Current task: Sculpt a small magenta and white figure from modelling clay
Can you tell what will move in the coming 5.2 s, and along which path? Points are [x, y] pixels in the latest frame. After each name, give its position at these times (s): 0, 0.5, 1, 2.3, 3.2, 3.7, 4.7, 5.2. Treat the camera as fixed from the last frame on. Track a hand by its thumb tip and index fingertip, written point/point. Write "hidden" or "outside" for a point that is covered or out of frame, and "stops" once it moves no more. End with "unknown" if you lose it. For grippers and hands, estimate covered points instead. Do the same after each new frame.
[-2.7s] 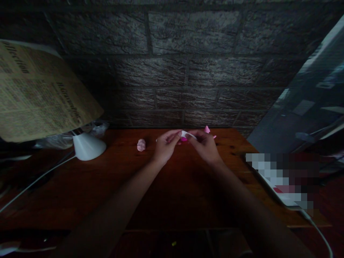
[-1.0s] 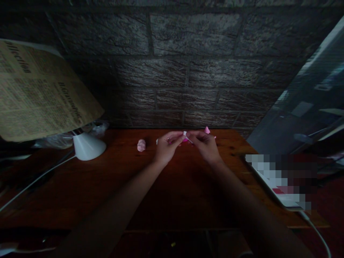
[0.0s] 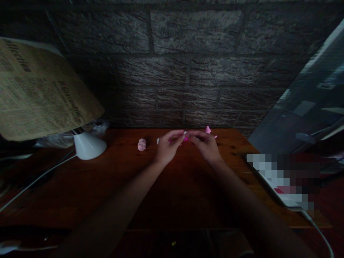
right hand: [186, 135]/[184, 135] [185, 135]/[183, 135] [186, 133]/[185, 133] [186, 136]/[185, 134] [185, 135]/[186, 130] stops

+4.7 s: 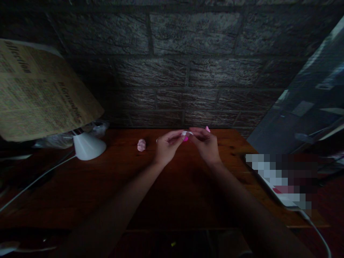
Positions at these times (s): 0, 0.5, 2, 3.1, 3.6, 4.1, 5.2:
left hand: [186, 137]/[185, 133] [185, 136]/[184, 132] [184, 136]/[184, 132] [185, 136]/[184, 131] [186, 140]/[185, 134] [182, 133]/[182, 135] [179, 133]/[182, 136]
right hand: [186, 133]/[188, 130] [186, 135]/[187, 132] [185, 135]/[184, 131] [184, 136]/[186, 128] [186, 138]/[184, 132] [184, 139]/[182, 129] [183, 139]/[183, 130]

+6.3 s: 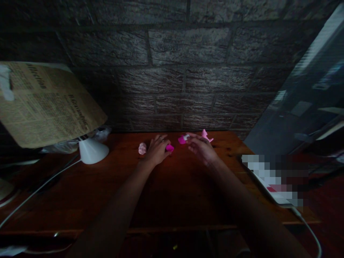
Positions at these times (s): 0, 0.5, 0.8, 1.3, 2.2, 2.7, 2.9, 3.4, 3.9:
small white clay piece: [186, 137] [184, 138] [184, 137] [183, 137] [178, 137] stops
flattened magenta clay piece: [170, 148] [177, 140] [180, 140] stops
left hand: [170, 152]/[171, 147] [181, 145]/[180, 137] [182, 146]/[180, 134] [182, 144]/[182, 134] [177, 136]/[178, 135] [179, 137]/[180, 133] [179, 137]/[180, 134] [181, 139]/[182, 135] [177, 135]/[179, 135]
right hand: [188, 139]/[187, 135] [184, 140]/[184, 137] [182, 140]/[182, 138] [181, 140]/[181, 137] [182, 142]/[182, 133] [179, 146]/[180, 134] stops

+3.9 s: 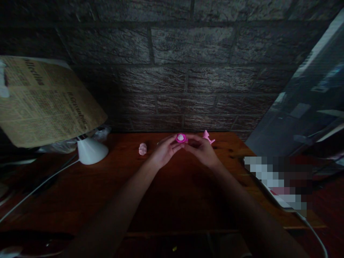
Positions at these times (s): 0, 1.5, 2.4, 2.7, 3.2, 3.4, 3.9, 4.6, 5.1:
left hand: [178, 135]/[180, 135] [181, 137]/[182, 136] [181, 139]/[181, 136] [181, 139]/[181, 137] [181, 138]/[182, 137] [183, 139]/[183, 138] [184, 141]/[183, 137] [184, 141]/[183, 137] [182, 139]/[182, 138]
right hand: [181, 146]/[180, 138] [184, 141]/[180, 139] [185, 141]/[184, 136] [182, 144]/[182, 139] [185, 140]/[183, 138] stops

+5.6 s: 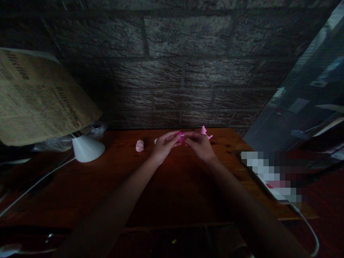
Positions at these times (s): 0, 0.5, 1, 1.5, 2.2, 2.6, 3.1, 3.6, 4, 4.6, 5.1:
small white clay piece: [183, 135] [185, 132] [182, 148] stops
left hand: [182, 136]/[181, 132] [177, 133]/[177, 132] [173, 133]/[172, 132] [183, 141]/[184, 137] [178, 141]/[182, 138] [178, 141]/[182, 138] [178, 139]/[181, 137] [177, 141]/[181, 135] [176, 141]/[180, 140] [176, 142]/[180, 143] [177, 143]/[180, 145]
right hand: [182, 138]/[180, 136] [186, 132]/[184, 132] [184, 140]/[181, 140] [183, 140]/[179, 140] [181, 142]/[177, 140] stops

